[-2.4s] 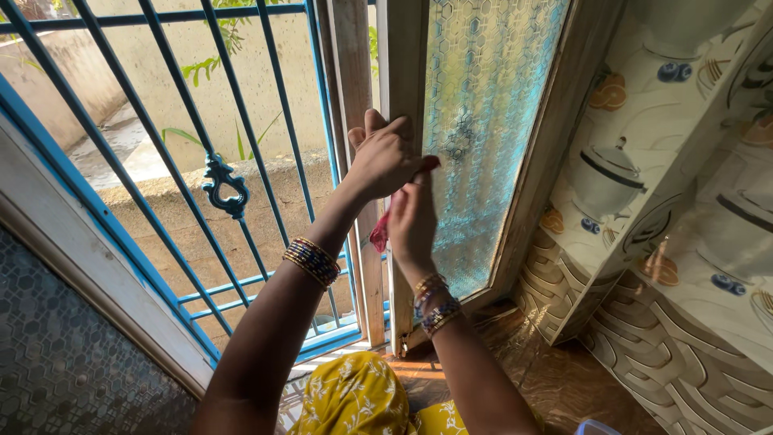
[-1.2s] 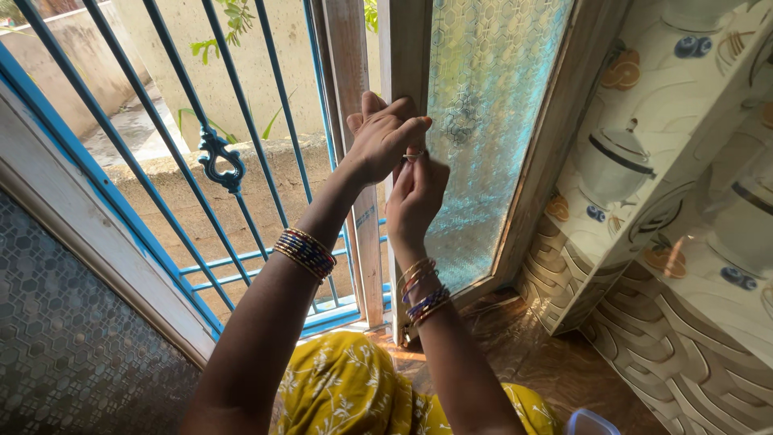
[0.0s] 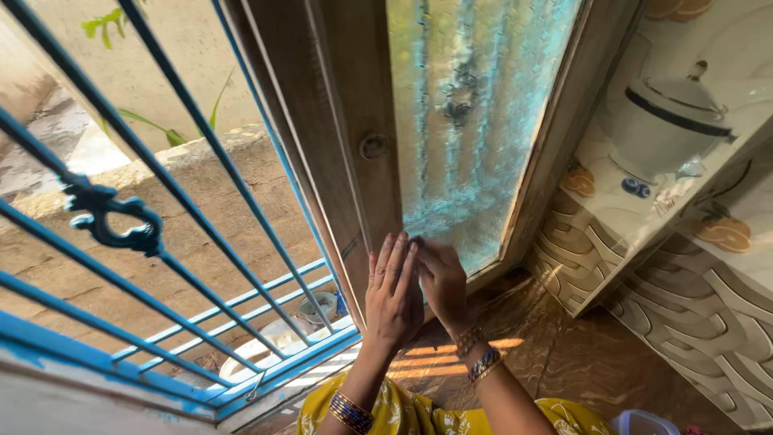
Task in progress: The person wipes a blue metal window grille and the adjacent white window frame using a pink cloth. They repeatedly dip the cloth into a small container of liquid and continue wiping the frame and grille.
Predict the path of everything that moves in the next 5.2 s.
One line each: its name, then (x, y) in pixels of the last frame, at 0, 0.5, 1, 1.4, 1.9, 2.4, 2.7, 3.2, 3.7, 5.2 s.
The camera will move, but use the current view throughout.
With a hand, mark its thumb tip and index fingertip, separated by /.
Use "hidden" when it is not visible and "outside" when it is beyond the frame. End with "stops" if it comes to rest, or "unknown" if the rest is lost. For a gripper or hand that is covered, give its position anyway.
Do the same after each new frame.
small dark pink rag: (417, 243) (424, 214) (470, 123) (386, 179) (408, 129) (414, 180) (416, 125) (413, 215) (454, 219) (505, 266)
left hand: (411, 279)/(414, 244) (423, 249)/(417, 218) (428, 237)/(408, 217) (422, 242)/(414, 222) (421, 244)/(410, 220) (421, 244)/(413, 223) (417, 244)/(408, 220) (406, 295)/(397, 262) (413, 286)/(402, 265) (434, 296)/(430, 265)
right hand: (420, 248)/(418, 232) (424, 218)/(423, 198) (468, 99)/(471, 81) (391, 146)/(386, 121) (382, 165)/(380, 142) (401, 176)/(389, 154) (399, 163)/(390, 137) (406, 221)/(408, 220) (441, 221)/(446, 216) (496, 261)/(500, 259)

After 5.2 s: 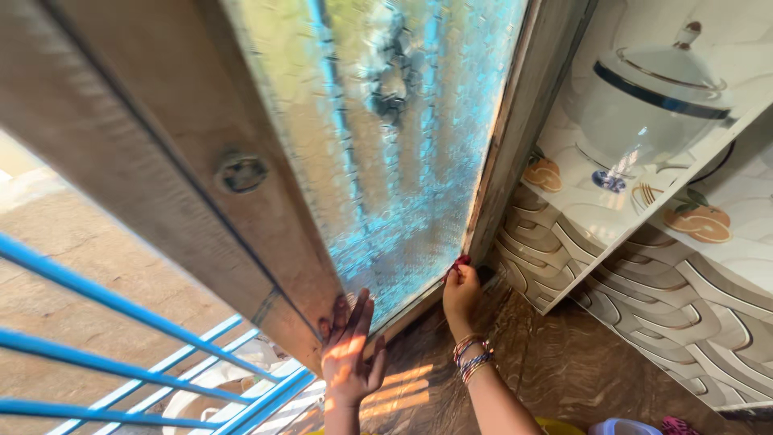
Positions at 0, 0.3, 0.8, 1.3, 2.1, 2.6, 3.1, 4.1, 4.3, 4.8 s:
small dark pink rag: (460, 262) (415, 211) (401, 274) (445, 347) stops
pink cloth with black pattern: hidden hidden outside outside outside (518, 388) (459, 405) (460, 313) (444, 205) outside
left hand: (380, 341)/(368, 303) (367, 354)/(359, 314) (366, 380)/(361, 350) (455, 411)/(457, 383) (445, 399)/(445, 378) (444, 400)/(440, 379) (436, 391)/(438, 394) (375, 390)/(363, 381) (328, 294)/(314, 271) (247, 162)/(185, 60)
right hand: (451, 268)/(455, 264) (403, 224)/(406, 225) (378, 303)/(377, 309) (538, 370)/(536, 367) (754, 417)/(771, 420) (519, 396)/(523, 399) (480, 397)/(477, 386) (479, 301)/(471, 292) (492, 190)/(471, 172) (399, 38)/outside

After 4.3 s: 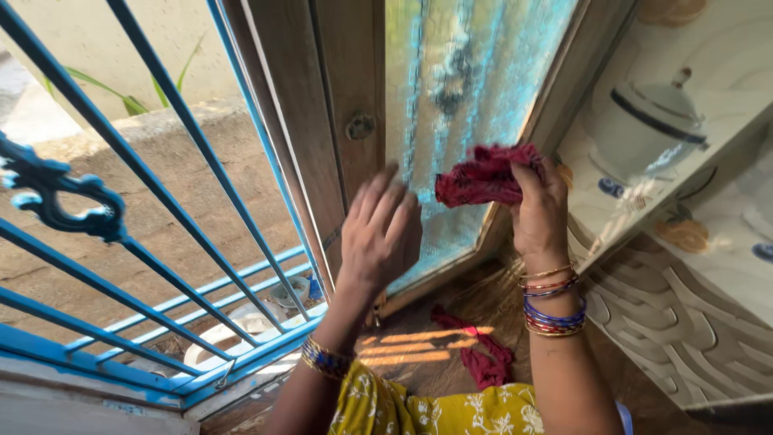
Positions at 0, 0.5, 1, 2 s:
pink cloth with black pattern: (487, 176) (513, 40) outside outside
left hand: (413, 213)/(410, 196) (387, 128)/(377, 71) (391, 126)/(377, 71) (423, 153)/(372, 77)
right hand: (520, 169)/(508, 157) (491, 77)/(522, 19) outside outside

